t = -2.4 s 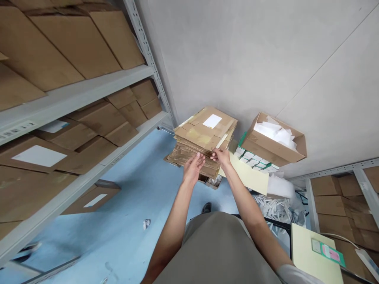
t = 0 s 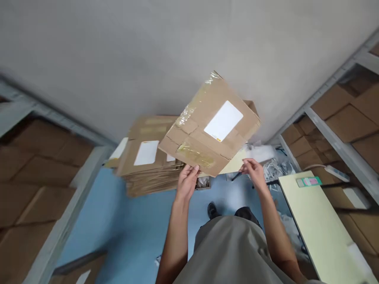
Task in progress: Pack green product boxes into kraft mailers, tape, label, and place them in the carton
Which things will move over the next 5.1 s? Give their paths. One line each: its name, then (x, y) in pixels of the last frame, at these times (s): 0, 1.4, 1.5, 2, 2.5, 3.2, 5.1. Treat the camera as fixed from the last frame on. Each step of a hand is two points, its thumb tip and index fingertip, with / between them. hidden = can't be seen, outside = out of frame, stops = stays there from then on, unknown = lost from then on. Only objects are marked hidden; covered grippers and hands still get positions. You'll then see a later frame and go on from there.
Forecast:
kraft mailer box: (210, 126) (333, 220) (331, 219) (329, 218) (351, 217) (354, 221) (343, 219)
left hand: (199, 166)/(197, 162) (312, 200)/(311, 197) (310, 199)/(309, 197) (309, 195)/(310, 194) (332, 202)/(324, 197) (329, 202)/(331, 203) unknown
right hand: (243, 160)/(242, 162) (344, 245)/(341, 247) (341, 243)/(339, 243) (336, 245)/(332, 243) (366, 239)/(363, 243) (360, 244)/(359, 246) (356, 234)/(338, 225)

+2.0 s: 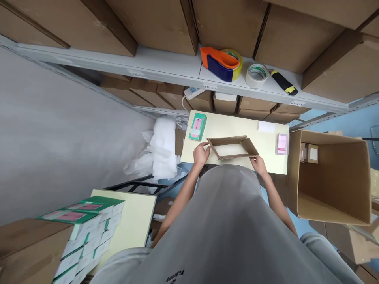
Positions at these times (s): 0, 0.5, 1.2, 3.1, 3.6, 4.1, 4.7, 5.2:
left hand: (208, 147)/(210, 143) (216, 144)/(209, 148) (216, 147)/(218, 145) unknown
right hand: (251, 158)/(249, 157) (252, 146)/(255, 145) (255, 148)/(256, 149) (252, 134)/(243, 137) (255, 138)/(248, 136) (251, 140)/(240, 143) (247, 141)/(241, 143) (246, 148)/(239, 150)

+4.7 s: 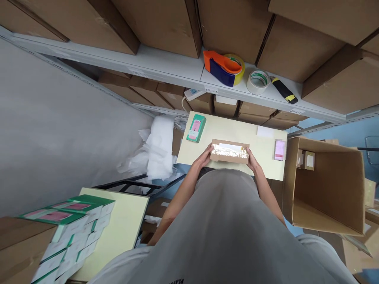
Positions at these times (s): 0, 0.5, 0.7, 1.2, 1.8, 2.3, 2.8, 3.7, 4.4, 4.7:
orange and blue tape dispenser: (224, 68) (224, 68) (224, 68) (224, 68) (225, 70) (223, 67) (233, 131) (237, 150) (249, 152) (249, 152)
left hand: (215, 146)/(219, 142) (216, 152)/(219, 150) (219, 149)/(219, 148) (220, 145)/(215, 141) (229, 87)/(234, 84) (215, 96)/(218, 92) (224, 152)/(224, 147) (216, 166)/(218, 152) (223, 171)/(225, 167) (226, 168)/(226, 166)
right hand: (245, 146)/(239, 147) (244, 152)/(237, 154) (246, 150)/(241, 148) (246, 147)/(247, 145) (235, 80)/(234, 66) (222, 79)/(224, 67) (226, 147)/(226, 138) (236, 163)/(233, 160) (247, 160)/(244, 157) (247, 161)/(244, 158)

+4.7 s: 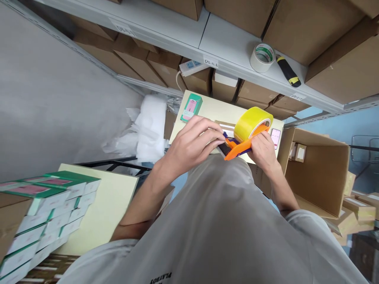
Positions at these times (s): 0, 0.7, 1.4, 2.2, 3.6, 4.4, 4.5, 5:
kraft mailer box: (225, 128) (225, 128) (225, 128) (225, 128) (225, 128) (225, 128) (225, 128) (225, 135)
orange and blue tape dispenser: (246, 134) (243, 137) (236, 140) (230, 135) (270, 139) (255, 140) (256, 140) (257, 142)
left hand: (222, 141)/(223, 140) (222, 145)/(222, 145) (210, 135)/(207, 137) (210, 131)/(207, 134) (212, 135)/(210, 134) stops
right hand: (243, 142)/(240, 138) (243, 143)/(240, 143) (231, 144)/(241, 144) (223, 138)/(237, 138) (261, 143)/(271, 148) (249, 143)/(252, 142) (252, 144)/(253, 143) (238, 141)/(241, 138)

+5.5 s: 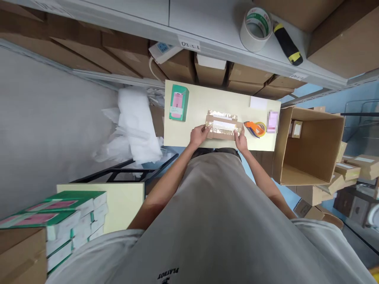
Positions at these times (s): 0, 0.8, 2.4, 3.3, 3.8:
kraft mailer box: (224, 126) (217, 123) (220, 126) (181, 155) (93, 251)
left hand: (211, 127)/(209, 130) (196, 125)/(197, 120) (198, 128)/(195, 123) (161, 178)/(162, 182) (102, 274)/(104, 276)
right hand: (234, 129)/(239, 127) (231, 128)/(235, 127) (238, 131)/(241, 127) (203, 146)/(207, 146) (100, 234)/(116, 220)

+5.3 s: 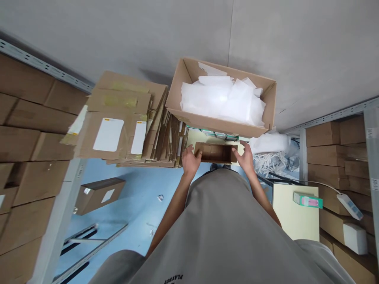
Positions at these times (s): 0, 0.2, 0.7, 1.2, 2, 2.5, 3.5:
left hand: (200, 152)/(195, 144) (196, 153)/(195, 147) (189, 144)/(187, 138) (214, 100)/(216, 94) (217, 156)/(218, 143) (205, 153)/(212, 150) (215, 103)/(217, 95)
right hand: (232, 148)/(238, 142) (237, 157)/(239, 150) (239, 152)/(238, 148) (242, 110)/(244, 102) (224, 154)/(227, 150) (224, 156)/(224, 155) (235, 105)/(240, 96)

